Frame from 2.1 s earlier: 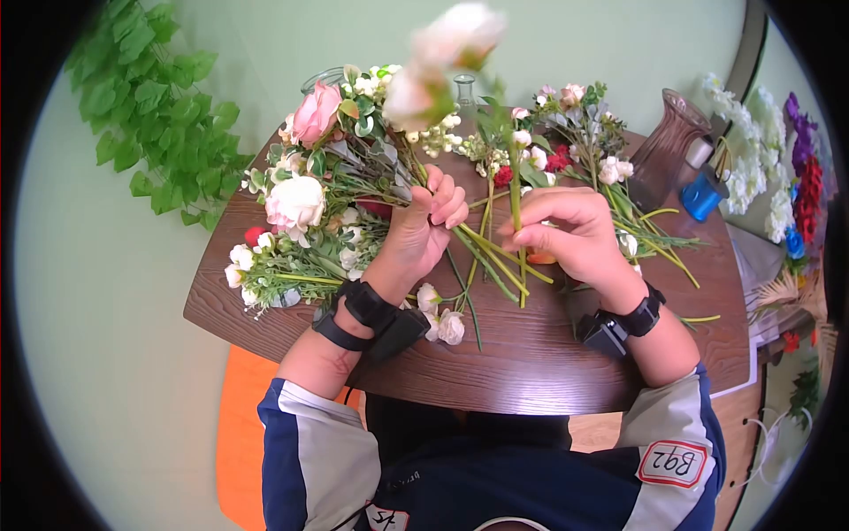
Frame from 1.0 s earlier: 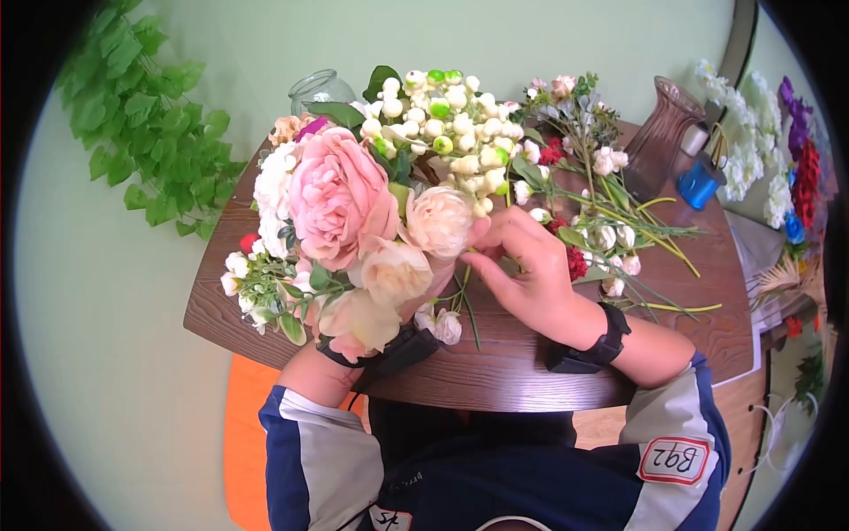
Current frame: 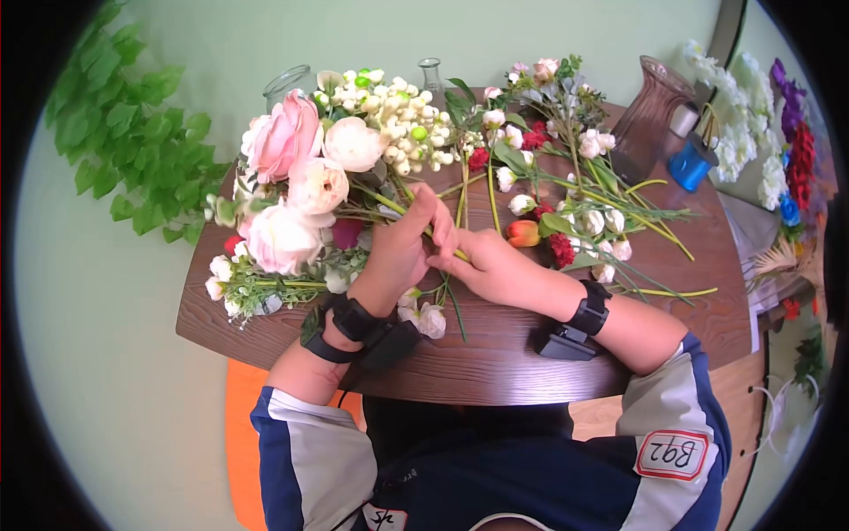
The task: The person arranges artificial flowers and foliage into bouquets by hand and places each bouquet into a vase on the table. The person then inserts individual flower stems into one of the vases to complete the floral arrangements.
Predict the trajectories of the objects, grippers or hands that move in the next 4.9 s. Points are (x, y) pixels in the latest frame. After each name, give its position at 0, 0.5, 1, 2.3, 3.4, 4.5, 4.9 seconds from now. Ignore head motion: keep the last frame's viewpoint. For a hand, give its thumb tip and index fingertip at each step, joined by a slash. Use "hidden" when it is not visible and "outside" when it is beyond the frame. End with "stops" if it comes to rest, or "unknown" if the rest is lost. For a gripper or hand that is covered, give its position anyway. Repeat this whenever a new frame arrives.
mixed bouquet with pink roses and white berries: (348, 173) (344, 177) (339, 182) (345, 197) (375, 203) (340, 195) (338, 192)
pale peach peony sprig: (336, 167) (317, 212) (321, 207) (329, 256) (368, 267) (321, 215) (329, 193)
cream peony sprig: (596, 145) (596, 145) (592, 145) (445, 301) (449, 237) (368, 257) (375, 259)
left hand: (421, 180)/(425, 224) (432, 185)/(416, 235) (427, 187)/(416, 227) (439, 234)/(435, 247) (440, 270)/(437, 228) (440, 226)/(426, 231) (433, 241)/(428, 242)
right hand: (435, 266)/(438, 253) (450, 277)/(462, 250) (593, 167)/(606, 162) (484, 247)/(452, 236) (467, 255)/(460, 239) (445, 270)/(481, 269) (447, 292)/(474, 301)

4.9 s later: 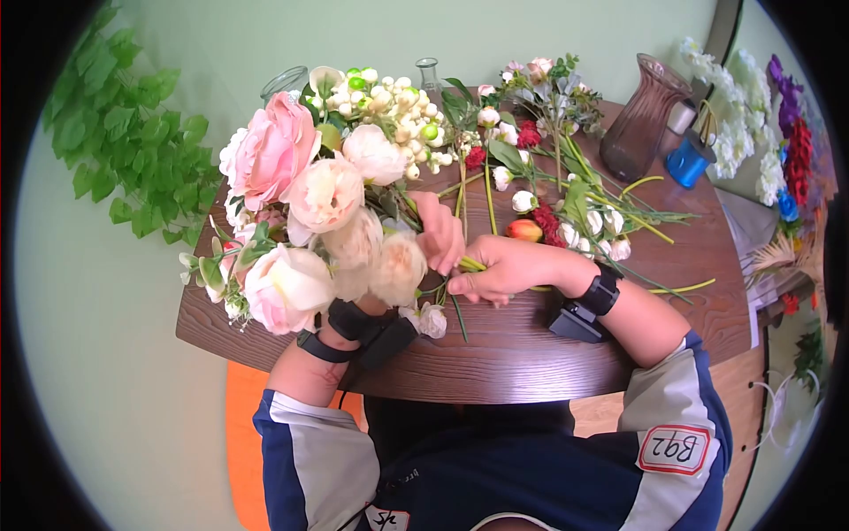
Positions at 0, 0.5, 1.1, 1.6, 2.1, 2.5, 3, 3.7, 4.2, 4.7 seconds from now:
mixed bouquet with pink roses and white berries: (338, 192) (330, 176) (326, 172) (334, 165) (329, 179) (332, 169) (329, 159) (338, 164) (344, 184) (350, 164)
pale peach peony sprig: (329, 194) (332, 137) (316, 132) (319, 125) (323, 159) (332, 135) (332, 122) (317, 147) (315, 190) (343, 141)
cream peony sprig: (375, 259) (369, 196) (348, 202) (389, 148) (365, 214) (373, 186) (379, 171) (400, 168) (402, 226) (430, 156)
left hand: (434, 240)/(428, 241) (407, 197)/(410, 216) (384, 215)/(414, 209) (416, 201)/(419, 202) (405, 195)/(415, 215) (411, 199)/(425, 210) (430, 188)/(434, 197) (434, 185)/(452, 183) (445, 198)/(445, 193) (432, 196)/(447, 193)
right hand: (448, 291)/(474, 300) (459, 232)/(460, 230) (461, 227)/(465, 225) (461, 228)/(464, 224) (452, 237)/(464, 228) (460, 231)/(465, 230) (470, 223)/(474, 218) (470, 221)/(473, 216) (457, 237)/(464, 208) (452, 245)/(464, 214)

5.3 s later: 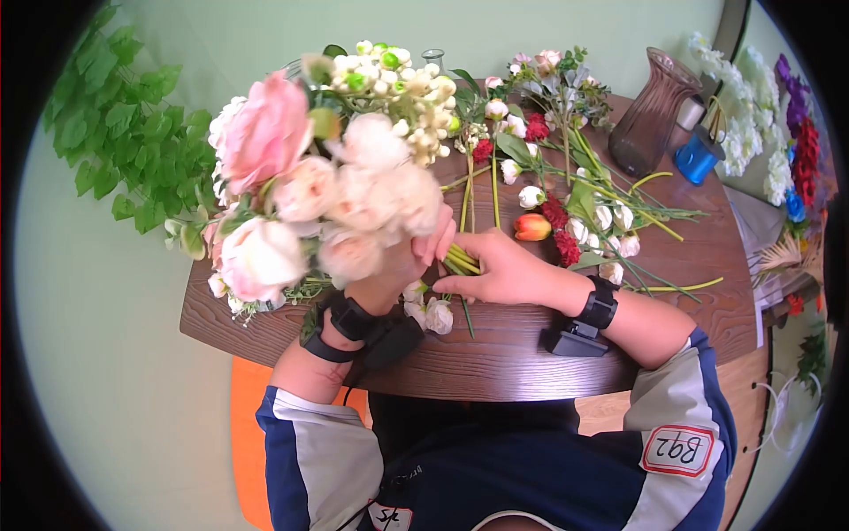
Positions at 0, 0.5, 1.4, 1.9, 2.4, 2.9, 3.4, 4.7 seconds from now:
mixed bouquet with pink roses and white berries: (338, 173) (357, 171) (401, 159) (425, 154) (417, 155) (417, 148) (429, 160) (356, 153)
pale peach peony sprig: (306, 189) (276, 214) (320, 177) (352, 165) (345, 170) (349, 165) (381, 167) (294, 154)
cream peony sprig: (377, 215) (344, 241) (372, 221) (405, 203) (404, 207) (410, 198) (443, 207) (336, 153)
left hand: (421, 192)/(415, 218) (415, 220)/(397, 246) (450, 244)/(432, 261) (467, 240)/(445, 252) (451, 243)/(433, 259) (452, 235)/(437, 254) (472, 244)/(457, 269) (394, 168)/(387, 207)
right hand: (439, 282)/(448, 260) (431, 322)/(446, 319) (483, 205)/(552, 119) (515, 169)/(542, 106) (500, 184)/(534, 117) (513, 169)/(557, 95) (548, 164)/(523, 107) (537, 234)/(531, 203)

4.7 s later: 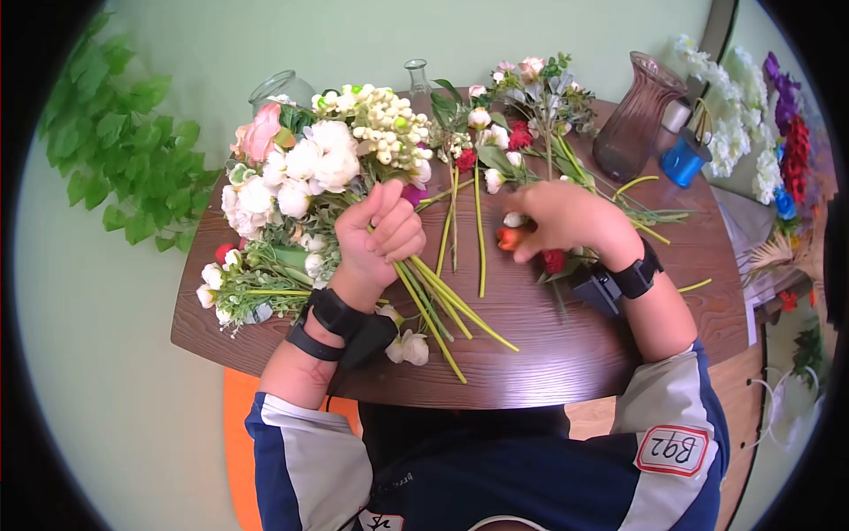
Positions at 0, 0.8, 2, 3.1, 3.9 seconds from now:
mixed bouquet with pink roses and white berries: (338, 166) (346, 178) (315, 167) (310, 166) (356, 176)
pale peach peony sprig: (277, 167) (271, 218) (250, 185) (271, 172) (334, 209)
cream peony sprig: (318, 166) (334, 233) (294, 192) (326, 169) (403, 207)
white rosebud stem with leaves: (515, 219) (493, 181) hidden hidden hidden
left hand: (376, 180)/(369, 219) (391, 237)/(382, 264) (359, 188)/(361, 222) (369, 177)/(368, 219) (442, 227)/(450, 215)
right hand: (521, 243)/(515, 212) (507, 204)/(517, 195) (469, 213)/(464, 178) (457, 204)/(458, 193) (432, 255)/(457, 273)

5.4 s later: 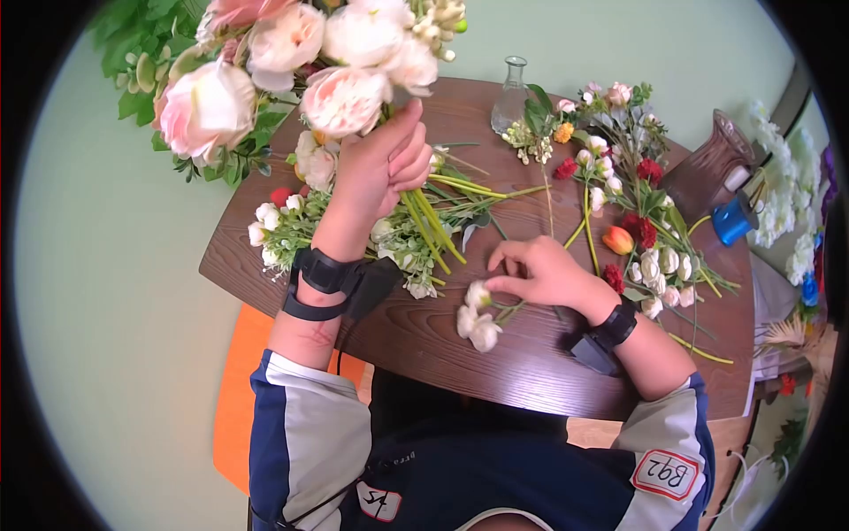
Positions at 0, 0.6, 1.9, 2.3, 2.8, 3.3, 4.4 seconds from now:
mixed bouquet with pink roses and white berries: (316, 66) (297, 116) (334, 135) (340, 134) (334, 135) (332, 139) (380, 223)
pale peach peony sprig: (285, 40) (233, 138) hidden hidden hidden hidden hidden
cream peony sprig: (365, 69) (289, 138) hidden hidden hidden hidden hidden
three-bloom blush white flower stem: (479, 317) (526, 345) stops
white ranunculus bunch with greenery: (409, 246) (409, 246) (662, 49) (555, 77) (516, 151) (563, 30) (481, 182)
left hand: (407, 99)/(390, 154) (381, 140)/(371, 191) (401, 201)/(384, 224) (415, 196)/(404, 226) (416, 181)/(401, 220) (422, 184)/(406, 223) (438, 220)/(425, 237)
right hand: (491, 288)/(499, 270) (507, 228)/(502, 208) (669, 109)/(650, 103) (610, 123)/(601, 89) (549, 155)/(580, 188) (593, 106)/(603, 98) (459, 256)/(448, 215)

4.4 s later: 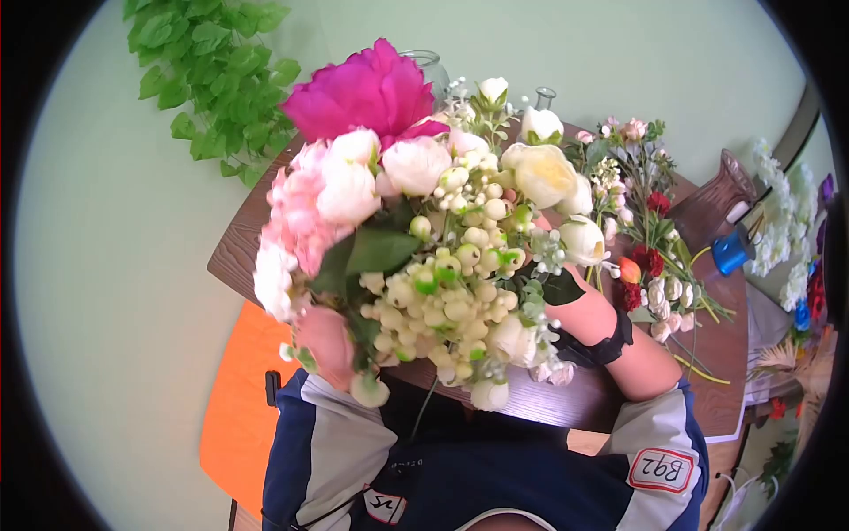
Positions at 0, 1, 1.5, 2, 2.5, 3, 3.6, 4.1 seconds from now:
mixed bouquet with pink roses and white berries: (411, 239) (431, 245) (419, 257) (425, 257) (429, 272) (440, 277) (391, 228) (387, 179)
white ranunculus bunch with greenery: (537, 212) (558, 225) (518, 233) (514, 234) (524, 254) (532, 244) (431, 220) (421, 153)
left hand: (468, 241)/(454, 256) (476, 248)/(461, 261) (473, 248)/(460, 262) (482, 246)/(468, 260) (483, 245)/(468, 258) (495, 247)/(481, 259) (497, 247)/(481, 256) (479, 230)/(486, 238)
right hand: (496, 277)/(489, 238) (500, 249)/(513, 197) (502, 275)/(497, 233) (493, 278)/(497, 224) (485, 265)/(483, 219) (505, 256)/(495, 226) (488, 252)/(506, 185) (484, 297)/(475, 304)

